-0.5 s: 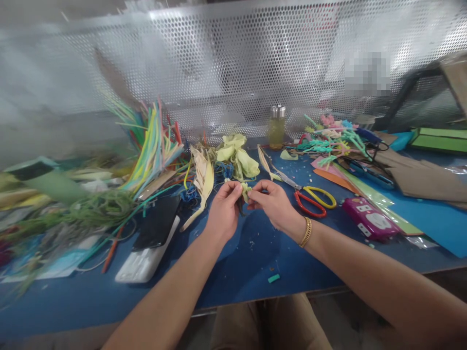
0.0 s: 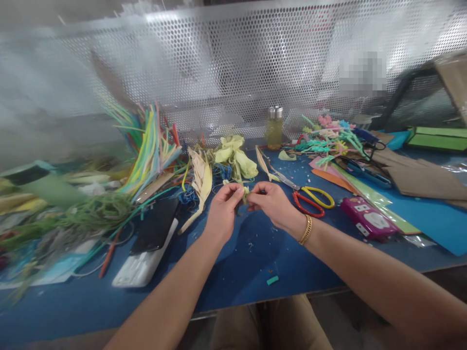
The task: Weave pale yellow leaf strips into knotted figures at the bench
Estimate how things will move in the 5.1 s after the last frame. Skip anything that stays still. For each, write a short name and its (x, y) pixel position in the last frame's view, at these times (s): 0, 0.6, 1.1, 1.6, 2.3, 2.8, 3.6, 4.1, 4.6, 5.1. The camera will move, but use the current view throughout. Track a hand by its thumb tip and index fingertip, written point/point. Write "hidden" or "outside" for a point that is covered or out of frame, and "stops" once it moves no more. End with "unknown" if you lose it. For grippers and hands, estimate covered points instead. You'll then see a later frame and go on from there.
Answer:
small knotted yellow-green leaf strip figure: (245, 193) (244, 193) (246, 194) (243, 196) (245, 190) (241, 194) (256, 211) (238, 198) (248, 198) (245, 201)
left hand: (246, 189)/(243, 193) (244, 191)/(244, 193) (246, 192)/(243, 189) (240, 191)/(240, 192) (236, 182)/(243, 187) (241, 186)/(243, 186) (257, 203)/(260, 206) (243, 186)/(245, 186) (251, 193)/(251, 192) (252, 196)/(244, 198)
right hand: (247, 199)/(253, 200) (248, 195)/(249, 195) (249, 194)/(250, 186) (248, 193)/(253, 198) (256, 188)/(261, 194) (251, 192)/(256, 198) (250, 188)/(252, 191) (247, 201)/(248, 198) (253, 196)/(252, 198) (252, 200)/(251, 205)

